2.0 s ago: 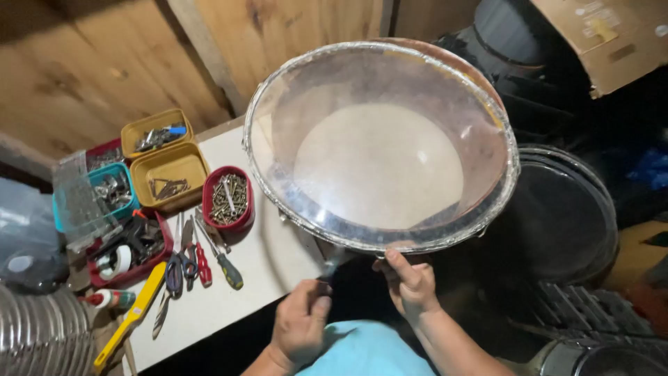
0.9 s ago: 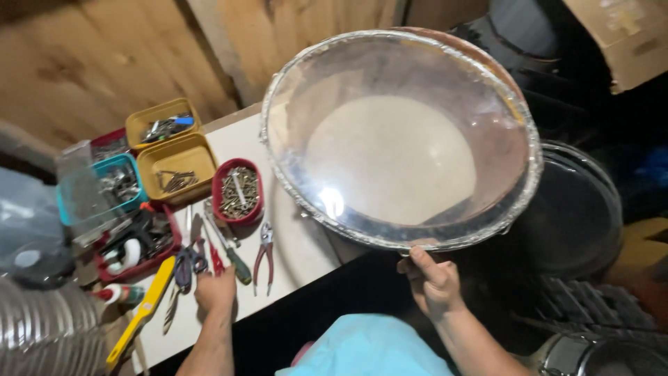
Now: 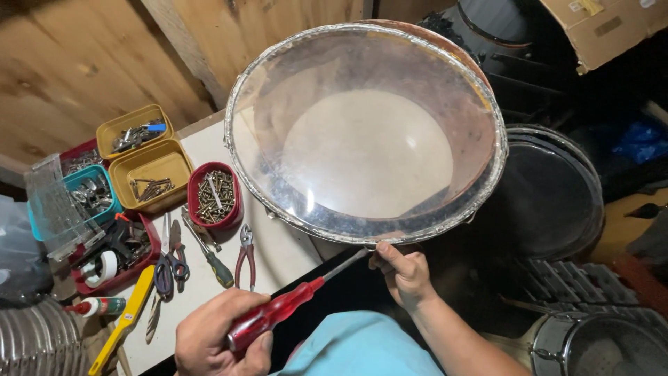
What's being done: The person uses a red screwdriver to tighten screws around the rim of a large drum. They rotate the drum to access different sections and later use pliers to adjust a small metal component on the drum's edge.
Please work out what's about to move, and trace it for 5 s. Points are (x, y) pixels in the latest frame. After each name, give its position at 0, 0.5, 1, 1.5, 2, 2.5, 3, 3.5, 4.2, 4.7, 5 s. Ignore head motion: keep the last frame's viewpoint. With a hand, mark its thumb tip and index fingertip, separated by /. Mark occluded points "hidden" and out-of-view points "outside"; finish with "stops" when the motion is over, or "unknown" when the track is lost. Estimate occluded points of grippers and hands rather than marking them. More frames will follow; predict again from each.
red-handled screwdriver: (292, 301) (319, 287) (362, 244) (369, 231) (365, 214) (360, 207) (254, 210) (267, 264) (293, 275) (287, 277) (262, 265)
left hand: (268, 326)/(272, 301) (313, 307)/(299, 288) (366, 251)/(339, 246) (390, 233)/(343, 235) (354, 228)/(342, 225) (381, 209)/(344, 211) (228, 190)/(237, 195) (295, 226)/(286, 228) (314, 236)/(295, 229) (314, 236)/(296, 237) (285, 251)/(280, 260)
right hand: (380, 244)/(380, 257) (378, 245)/(380, 260) (379, 253)/(356, 267) (372, 253)/(372, 260) (370, 252)/(373, 253) (368, 248)/(376, 267) (387, 248)/(373, 243) (380, 249)/(370, 261) (368, 247)/(358, 243) stops

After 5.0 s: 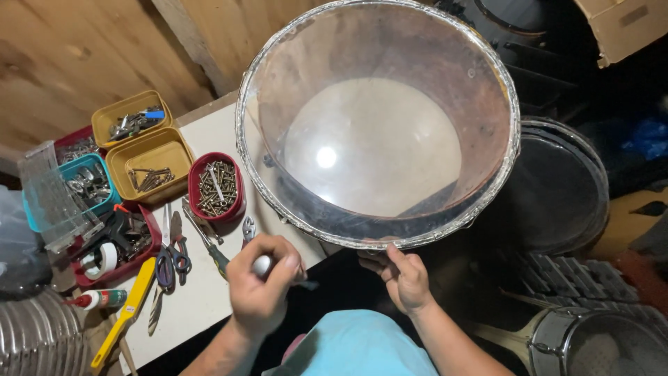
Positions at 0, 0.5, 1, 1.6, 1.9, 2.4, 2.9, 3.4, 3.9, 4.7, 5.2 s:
red-handled screwdriver: (271, 272) (322, 274) (367, 271) (373, 224) (371, 211) (372, 221) (368, 222) (268, 214) (218, 280) (316, 276) (300, 286)
left hand: (295, 256)/(290, 266) (349, 264)/(343, 272) (387, 276)/(379, 248) (394, 226)/(382, 211) (394, 208)/(381, 196) (395, 218)/(382, 205) (392, 219)/(379, 205) (284, 219)/(285, 201) (235, 247)/(230, 251) (324, 229)/(318, 239) (323, 233)/(313, 243)
right hand: (390, 246)/(368, 242) (387, 245)/(365, 247) (385, 244)/(373, 258) (382, 243)/(393, 279) (382, 241)/(366, 255) (373, 239)/(370, 247) (373, 239)/(369, 252) (377, 238)/(375, 249) (381, 238)/(380, 252) (379, 238)/(374, 248) (380, 240)/(375, 258)

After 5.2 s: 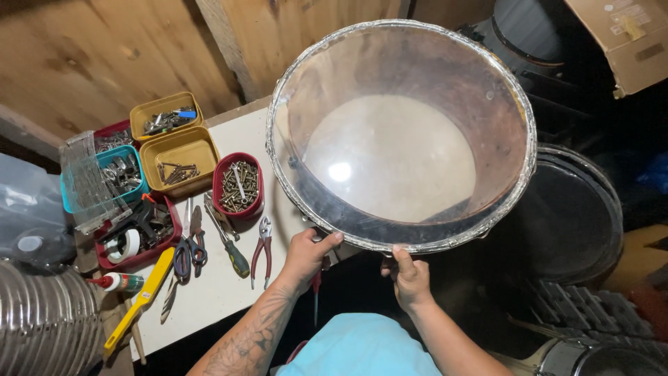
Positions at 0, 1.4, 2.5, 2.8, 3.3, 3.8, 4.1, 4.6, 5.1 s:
clear drumhead with metal hoop: (401, 136) (402, 139) (424, 162) (420, 156) (415, 152) (430, 166) (433, 165) (430, 173) (432, 174)
red-handled screwdriver: (316, 282) (211, 282) stops
left hand: (342, 233)/(331, 243) (253, 293)/(244, 284) (273, 193)/(287, 198) (293, 194)/(302, 196) (301, 197)/(307, 197) (312, 204)/(318, 187) (333, 226)/(333, 200) (351, 258)/(335, 236) (358, 265)/(334, 258)
right hand: (395, 247)/(388, 264) (400, 247)/(390, 250) (496, 268)/(471, 272) (501, 262)/(480, 257) (510, 248)/(482, 245) (493, 262)/(475, 265) (497, 256)/(478, 261) (420, 289)/(439, 280) (417, 291)/(434, 286)

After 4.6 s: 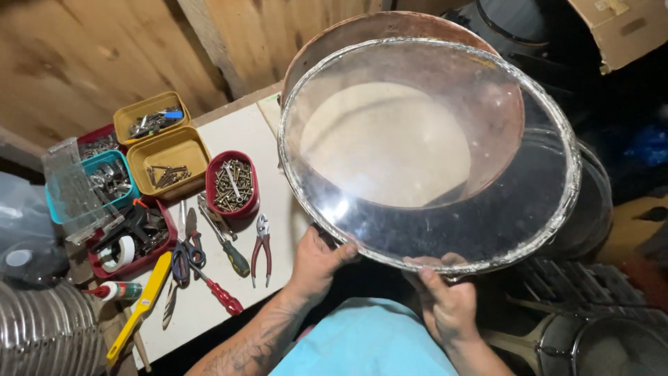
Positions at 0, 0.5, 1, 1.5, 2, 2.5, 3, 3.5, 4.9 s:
clear drumhead with metal hoop: (429, 156) (430, 157) (417, 139) (414, 128) (416, 122) stops
red-handled screwdriver: (216, 289) (216, 289) (216, 289) (216, 289) (216, 289) (211, 290) (284, 276) (308, 274) (358, 208)
left hand: (356, 245)/(337, 225) (362, 252)/(337, 247) (372, 246)/(359, 237) (381, 246)/(365, 236) (280, 267)/(271, 264) (228, 299)/(214, 292) (273, 300)/(282, 271) (292, 298)/(302, 271) (381, 192)/(375, 176)
right hand: (425, 272)/(443, 261) (422, 274)/(439, 268) (421, 257)/(435, 256) (410, 245)/(417, 242) (406, 236)/(412, 233) (406, 235)/(408, 230) stops

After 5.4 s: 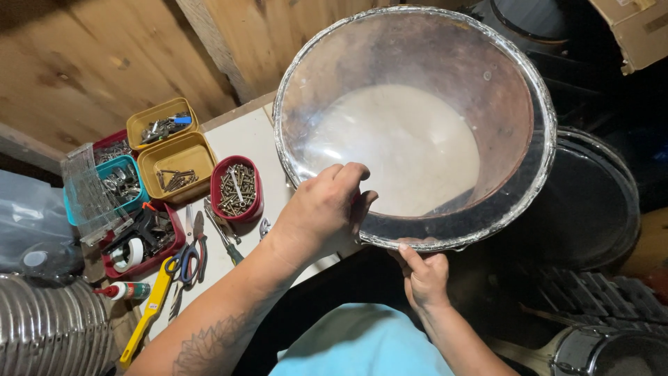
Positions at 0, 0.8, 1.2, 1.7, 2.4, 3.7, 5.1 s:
clear drumhead with metal hoop: (414, 128) (414, 130) (413, 129) (410, 128) (411, 129) (410, 131) (422, 152)
red-handled screwdriver: (353, 209) (343, 239) (215, 247) (187, 300) (210, 306) (204, 304) (204, 304)
left hand: (370, 196)/(359, 181) (363, 219)/(357, 206) (229, 244)/(217, 241) (212, 306)/(205, 298) (245, 327)/(236, 303) (302, 195)/(302, 193) (307, 204)/(310, 215)
right hand: (401, 245)/(404, 244) (401, 244)/(406, 243) (403, 244)/(408, 244) (423, 245)/(413, 245) (409, 245)/(399, 244) (476, 231)/(472, 222) (526, 236)/(509, 231)

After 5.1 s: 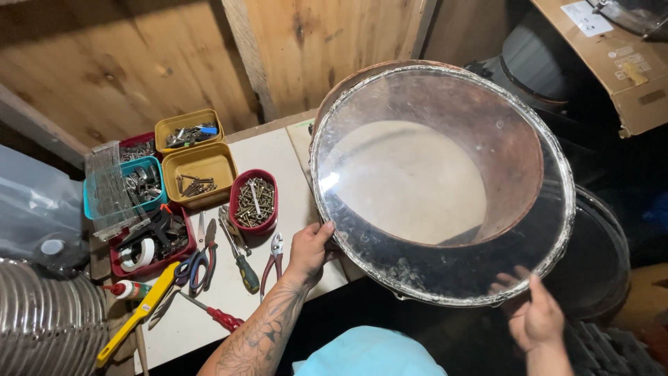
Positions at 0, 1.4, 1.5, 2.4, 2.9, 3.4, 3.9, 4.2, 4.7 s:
clear drumhead with metal hoop: (443, 185) (434, 173) stops
red-handled screwdriver: (216, 314) (216, 314) (216, 314) (216, 314) (216, 314) (216, 314) (212, 307) (206, 311) (263, 311)
left hand: (332, 221)/(332, 233) (325, 218)/(330, 221) (326, 220)/(330, 221) (346, 243)/(323, 234) (348, 242)/(340, 242) (333, 243)/(325, 239) (249, 311)/(232, 303) (229, 327)/(224, 312) (255, 325)/(270, 306)
right hand: (535, 275)/(517, 269) (435, 316)/(433, 296) (435, 293)/(432, 308) (421, 283)/(414, 285) (401, 289)/(395, 283) (390, 277)/(397, 276) (389, 276)/(399, 282) stops

